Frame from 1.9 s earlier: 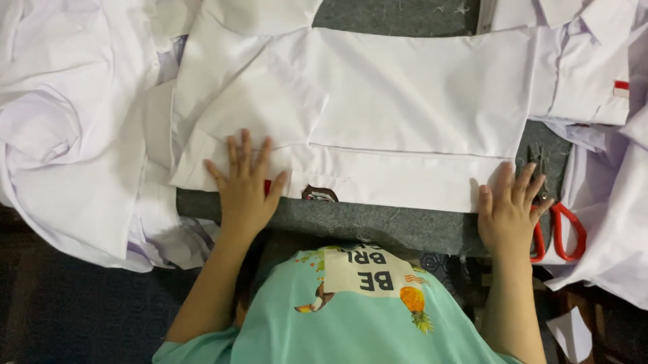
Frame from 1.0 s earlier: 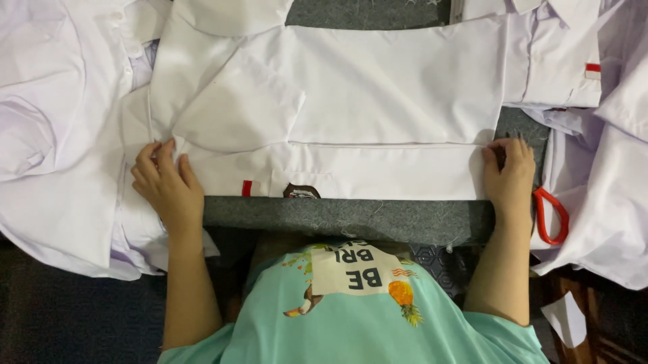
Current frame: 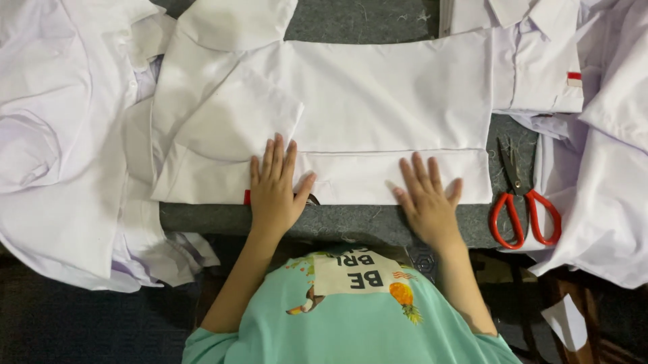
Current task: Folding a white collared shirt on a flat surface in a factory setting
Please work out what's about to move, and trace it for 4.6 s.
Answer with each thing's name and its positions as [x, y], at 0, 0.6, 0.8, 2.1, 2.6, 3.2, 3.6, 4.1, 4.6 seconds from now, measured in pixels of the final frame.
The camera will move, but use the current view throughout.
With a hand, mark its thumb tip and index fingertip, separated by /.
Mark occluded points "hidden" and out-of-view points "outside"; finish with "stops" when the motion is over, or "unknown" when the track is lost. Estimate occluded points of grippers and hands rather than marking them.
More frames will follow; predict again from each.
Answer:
white collared short-sleeved shirt: [324, 123] [325, 122] [320, 126] [332, 128] [331, 133] [337, 129] [336, 128] [328, 130] [331, 131]
left hand: [315, 177]/[294, 144] [326, 87]/[301, 52] [393, 95]/[373, 56] [297, 151]/[290, 158] [176, 133]/[214, 142] [211, 139]/[197, 121] [215, 165]/[181, 121] [252, 165]/[242, 137] [229, 172]/[211, 147]
right hand: [396, 188]/[399, 160] [489, 62]/[506, 50] [477, 33]/[493, 30] [285, 97]/[292, 83] [242, 165]/[231, 150] [284, 164]/[288, 165] [286, 177]/[292, 171] [258, 188]/[256, 153] [259, 210]/[262, 161]

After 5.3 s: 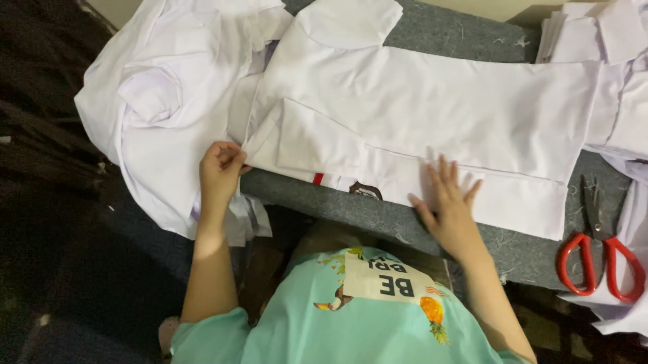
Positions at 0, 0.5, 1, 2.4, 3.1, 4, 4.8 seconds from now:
white collared short-sleeved shirt: [410, 131] [410, 132] [407, 130] [401, 135] [405, 150] [402, 158] [408, 152]
left hand: [244, 153]/[239, 147] [241, 161]/[248, 155] [247, 151]/[231, 143] [331, 13]/[311, 8] [267, 140]/[273, 139] [274, 43]/[249, 51] [267, 80]/[273, 68]
right hand: [410, 202]/[427, 165] [516, 214]/[543, 193] [545, 211]/[573, 201] [573, 80]/[593, 70] [585, 163]/[585, 156] [578, 131]/[573, 146] [585, 117]/[586, 134]

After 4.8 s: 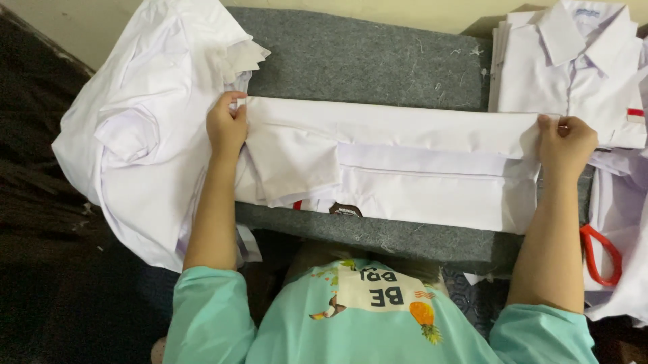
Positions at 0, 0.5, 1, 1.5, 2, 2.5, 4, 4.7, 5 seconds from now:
left hand: [241, 109]/[246, 97] [244, 115]/[248, 98] [244, 116]/[249, 97] [245, 115]/[249, 95] [246, 121]/[251, 101] [246, 112]/[247, 102] [266, 87]/[255, 102] [263, 90]/[252, 89] [332, 82]/[330, 87]
right hand: [544, 115]/[549, 131] [545, 116]/[552, 129] [551, 122]/[553, 127] [547, 127]/[555, 130] [553, 121]/[558, 129] [365, 182]/[360, 162] [513, 110]/[527, 122] [532, 90]/[550, 94] [370, 130]/[360, 123]

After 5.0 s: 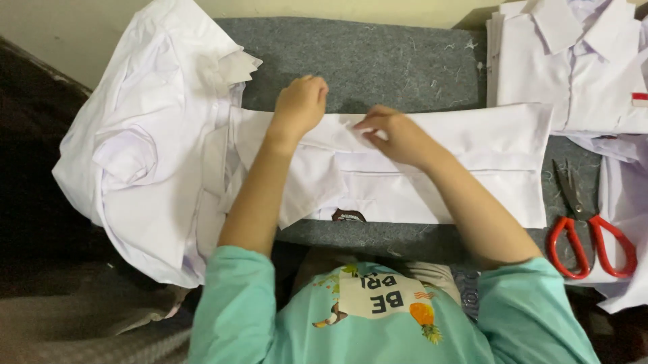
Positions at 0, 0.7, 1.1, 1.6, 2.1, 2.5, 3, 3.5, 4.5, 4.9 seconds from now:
white collared short-sleeved shirt: [383, 168] [375, 169] stops
left hand: [324, 91]/[322, 96] [346, 121]/[344, 110] [347, 122]/[345, 113] [346, 123]/[345, 114] [347, 123]/[345, 115] [345, 127]/[346, 123] [346, 119]/[346, 118] [330, 108]/[318, 120] [208, 167]/[196, 182] [227, 174]/[206, 181]
right hand: [364, 138]/[354, 131] [396, 128]/[397, 129] [403, 153]/[401, 144] [407, 145]/[404, 135] [417, 89]/[415, 87] [386, 117]/[381, 116] [494, 61]/[543, 18] [540, 115]/[547, 118] [531, 153]/[544, 156] [524, 154]/[541, 171]

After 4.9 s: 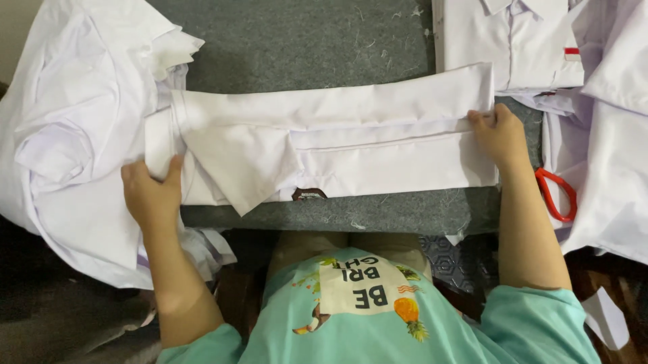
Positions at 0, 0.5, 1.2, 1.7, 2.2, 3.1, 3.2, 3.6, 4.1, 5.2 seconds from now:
white collared short-sleeved shirt: [329, 144] [336, 162] [333, 162] [338, 161] [339, 161] [337, 159] [337, 160] [339, 163] [328, 165] [326, 113]
left hand: [176, 159]/[154, 169] [169, 160]/[153, 164] [210, 200]/[232, 177] [218, 213]/[228, 176] [218, 159]/[212, 155] [231, 137]/[203, 118] [253, 143]/[237, 120] [173, 156]/[139, 145] [160, 109]/[149, 114] [395, 165]/[417, 146]
right hand: [475, 113]/[492, 128] [493, 142]/[496, 149] [311, 184]/[277, 169] [292, 158]/[294, 161] [287, 144]/[290, 131] [279, 146]/[275, 129] [261, 168]/[259, 137] [424, 146]/[445, 132] [477, 146]/[493, 161] [447, 187]/[445, 177]

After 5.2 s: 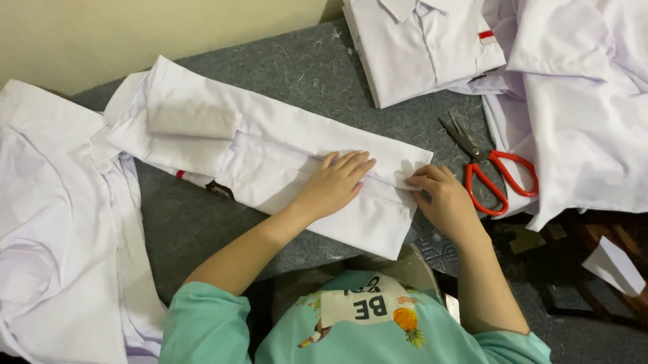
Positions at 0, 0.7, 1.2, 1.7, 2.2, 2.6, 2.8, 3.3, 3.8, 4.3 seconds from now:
left hand: [360, 185]/[374, 163] [297, 138]/[296, 102] [256, 139]/[259, 117] [246, 145]/[243, 146] [242, 136]/[241, 137] [243, 127]/[244, 123] [232, 93]/[246, 79] [209, 95]/[209, 89] [258, 99]/[259, 72] [320, 170]/[334, 162]
right hand: [414, 194]/[409, 185] [430, 162]/[430, 150] [429, 163]/[432, 159] [430, 164]/[433, 160] [406, 196]/[406, 191] [404, 200]/[405, 197] [425, 154]/[427, 150] [425, 171]/[430, 167] [427, 181]/[439, 160] [403, 207]/[403, 201]

